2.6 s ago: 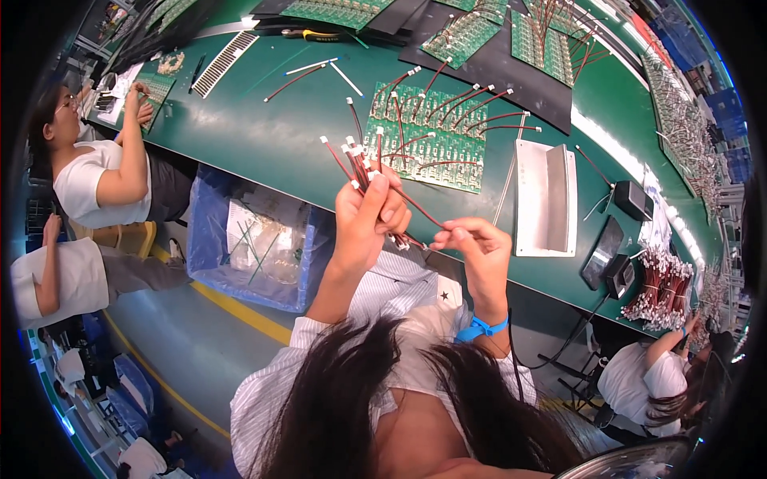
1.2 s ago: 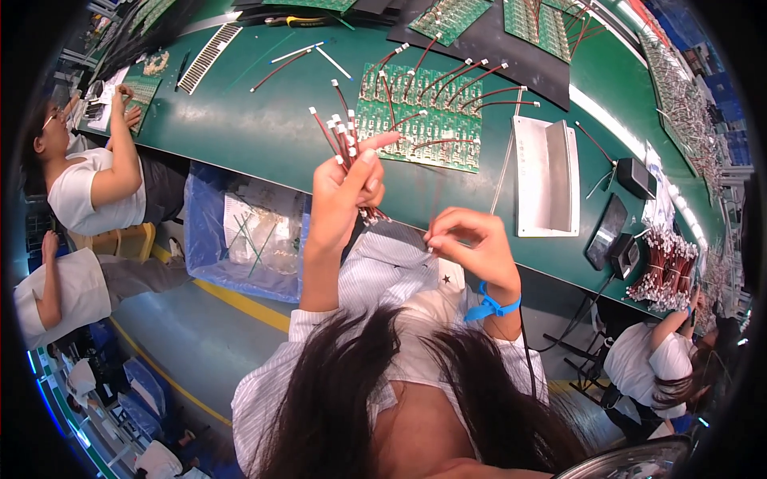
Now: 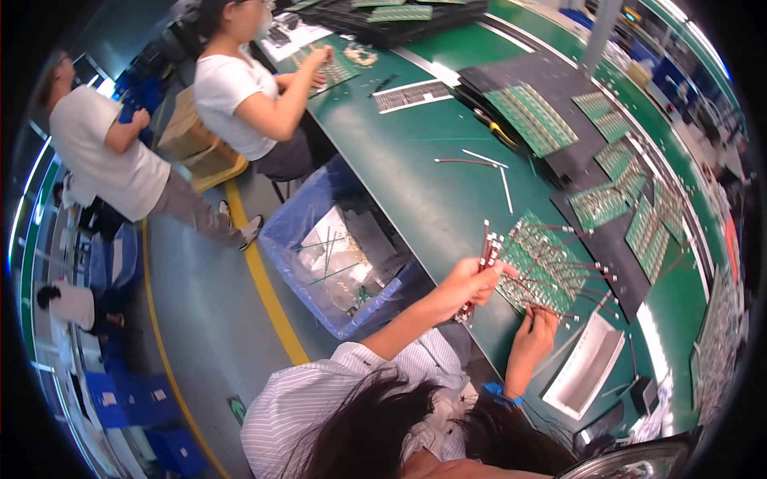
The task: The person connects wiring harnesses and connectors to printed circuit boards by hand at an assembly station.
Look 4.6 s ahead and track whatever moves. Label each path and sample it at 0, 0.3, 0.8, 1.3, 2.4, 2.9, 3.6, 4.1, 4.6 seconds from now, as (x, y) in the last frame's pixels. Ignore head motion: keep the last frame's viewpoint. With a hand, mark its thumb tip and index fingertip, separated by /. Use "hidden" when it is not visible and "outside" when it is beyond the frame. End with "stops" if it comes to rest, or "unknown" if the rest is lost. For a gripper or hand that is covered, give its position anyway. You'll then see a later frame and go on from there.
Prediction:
bundle of red and black connector wires: (479, 273) (489, 276) (465, 419) (518, 364) (514, 321) (490, 260) (510, 257) (521, 258) (516, 254)
red and black connector wire: hidden hidden hidden hidden (571, 340) (515, 325) (508, 318) (507, 319) (517, 330)
left hand: (503, 266)/(514, 275) (515, 273)/(527, 282) (459, 470)/(518, 462) (523, 403)/(541, 410) (541, 322)/(529, 345) (519, 276)/(509, 280) (534, 272)/(513, 280) (544, 269)/(512, 287) (537, 254)/(514, 282)
right hand: (532, 311)/(535, 309) (534, 309)/(539, 305) (540, 313)/(546, 310) (541, 353)/(543, 343) (586, 367)/(582, 360) (510, 354)/(503, 354) (499, 358)/(500, 355) (495, 365)/(494, 359) (502, 364)/(503, 359)

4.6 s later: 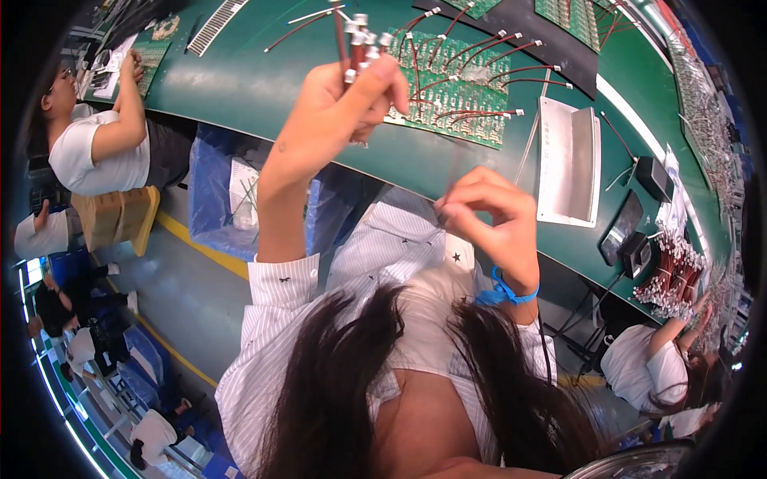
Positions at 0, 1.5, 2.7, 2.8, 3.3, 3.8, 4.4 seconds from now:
bundle of red and black connector wires: (360, 74) (440, 205) (404, 135) (405, 135) (398, 156) (406, 153) (406, 150)
red and black connector wire: (446, 162) (516, 129) (516, 129) (516, 129) (516, 129) hidden hidden
red and black connector wire: hidden (470, 195) (441, 180) (441, 180) (532, 121) (523, 134) (513, 145)
left hand: (386, 56)/(386, 108) (463, 222)/(442, 229) (433, 119)/(443, 131) (434, 119)/(446, 132) (411, 132)/(415, 156) (420, 133)/(423, 157) (420, 131)/(421, 156)
right hand: (451, 211)/(449, 205) (506, 186)/(508, 176) (451, 235)/(449, 231) (450, 238)/(449, 234) (497, 139)/(500, 134) (494, 140)/(498, 137) (491, 143)/(493, 137)

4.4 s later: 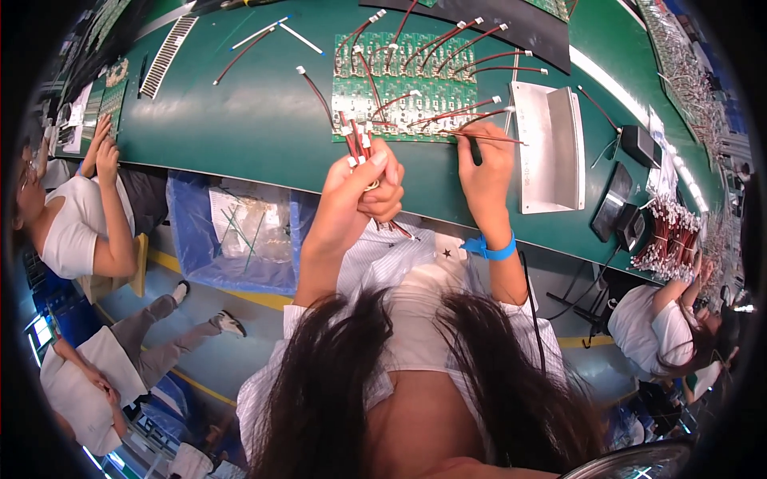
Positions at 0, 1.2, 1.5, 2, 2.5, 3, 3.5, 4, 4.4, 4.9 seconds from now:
bundle of red and black connector wires: (372, 177) (424, 208) (415, 201) (441, 200) (468, 168) (473, 174) (464, 194) (510, 189) (548, 230) (449, 201)
thin beige rubber band: (373, 186) (420, 211) (411, 208) (438, 206) (455, 192) (429, 218) (409, 282) (428, 264) (379, 211) hidden
left hand: (383, 153)/(388, 180) (436, 212)/(444, 226) (427, 206)/(443, 218) (441, 208)/(452, 217) (439, 202)/(439, 190) (414, 240)/(414, 231) (395, 303)/(395, 293) (434, 281)/(423, 275) (372, 222)/(375, 221) (239, 223)/(233, 223)
right hand: (465, 139)/(466, 133) (503, 179)/(491, 175) (502, 182)/(490, 168) (447, 164)/(413, 195) (474, 130)/(465, 177) (501, 129)/(486, 171) (482, 131)/(492, 174) (535, 139)/(546, 172) (568, 151)/(577, 193) (435, 202)/(439, 215)

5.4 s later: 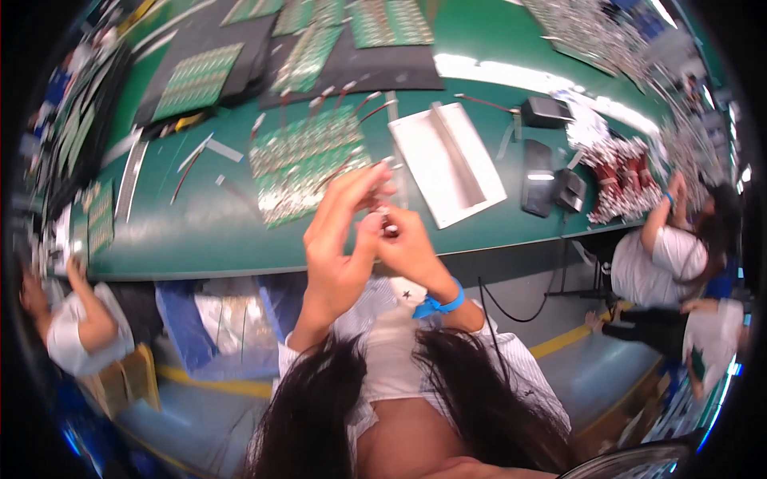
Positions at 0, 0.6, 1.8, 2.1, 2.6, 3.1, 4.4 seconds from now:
bundle of red and black connector wires: (388, 223) (380, 190) (433, 206) (438, 196) (409, 266) (394, 322) (352, 245)
left hand: (371, 216)/(369, 170) (382, 183)/(391, 162) (421, 238)/(420, 231) (446, 209)/(442, 225) (415, 254)/(415, 272) (399, 296)/(400, 317) (364, 237)/(379, 249)
right hand: (359, 230)/(365, 226) (361, 195)/(368, 189) (431, 177)/(421, 216) (456, 159)/(422, 136) (415, 208)/(395, 201) (388, 284)/(377, 285) (376, 221)/(378, 216)

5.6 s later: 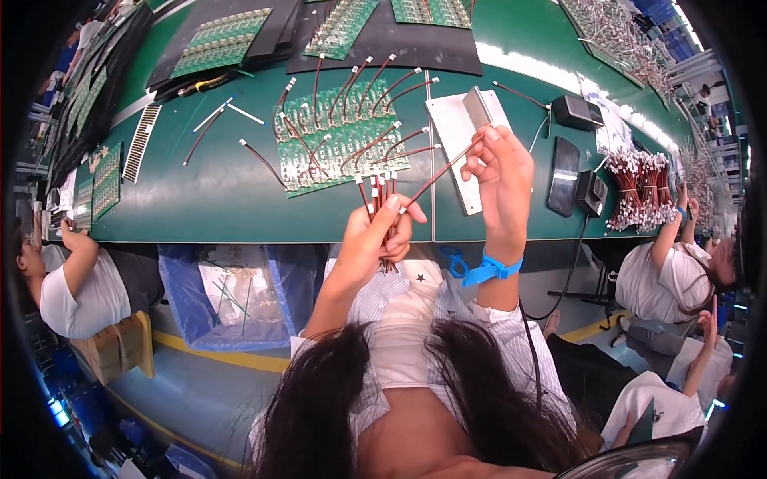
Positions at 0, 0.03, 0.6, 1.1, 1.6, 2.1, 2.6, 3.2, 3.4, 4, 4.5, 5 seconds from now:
bundle of red and black connector wires: (381, 222) (381, 222) (379, 218) (358, 209) (374, 218) (351, 210) (344, 202) (313, 197) (318, 218) (337, 228) (250, 221) (245, 186)
red and black connector wire: (441, 172) (441, 173) (449, 167) (429, 143) (455, 183) (455, 170) (446, 177) (409, 211) (383, 252) (440, 154) hidden hidden
left hand: (394, 197)/(419, 218) (395, 198)/(420, 219) (404, 208)/(412, 220) (387, 198)/(392, 202) (395, 209)/(396, 205) (380, 192)/(384, 191) (370, 187)/(378, 186) (350, 190)/(356, 193) (353, 220)/(351, 224) (341, 206)/(366, 216) (235, 202)/(249, 216) (247, 182)/(256, 175)
right hand: (494, 134)/(479, 134) (494, 134)/(479, 134) (499, 136)/(484, 133) (509, 150)/(495, 142) (521, 143)/(500, 147) (514, 180)/(503, 161) (514, 180)/(500, 159) (474, 233)/(465, 227) (426, 275)/(419, 270) (414, 163)/(412, 158) (408, 173)/(404, 171) (398, 160)/(398, 144)

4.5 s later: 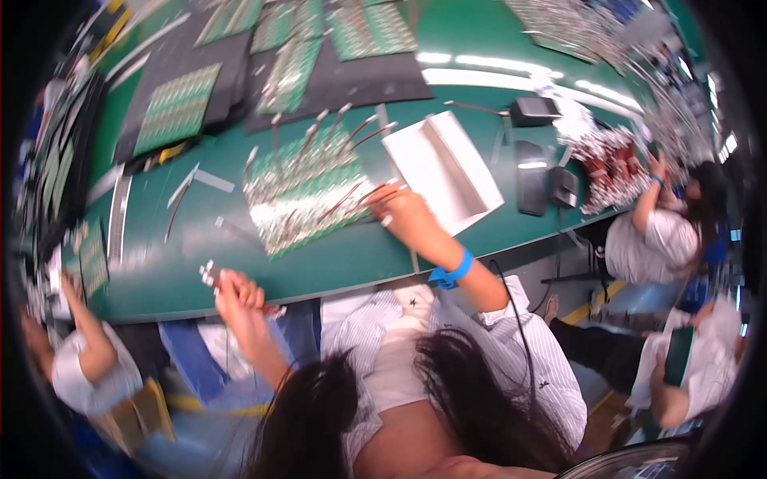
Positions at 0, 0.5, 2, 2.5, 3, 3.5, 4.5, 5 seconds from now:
bundle of red and black connector wires: (240, 290) (225, 250) (305, 180) (327, 138) (322, 151) (308, 167) (325, 199) (330, 201)
green circuit board panel: (308, 189) (308, 189) (379, 111) (375, 79) (371, 80) (391, 81) stops
left hand: (221, 274)/(237, 285) (227, 247)/(234, 238) (315, 146)/(309, 138) (332, 103)/(340, 115) (334, 120)/(344, 122) (294, 130)/(310, 134) (294, 170)/(332, 191) (311, 172)/(337, 203)
right hand: (377, 210)/(372, 209) (365, 201)/(362, 184) (459, 126)/(437, 115) (428, 119)/(407, 117) (391, 106)/(375, 107) (340, 163)/(328, 165) (327, 229)/(337, 232) (331, 226)/(337, 230)

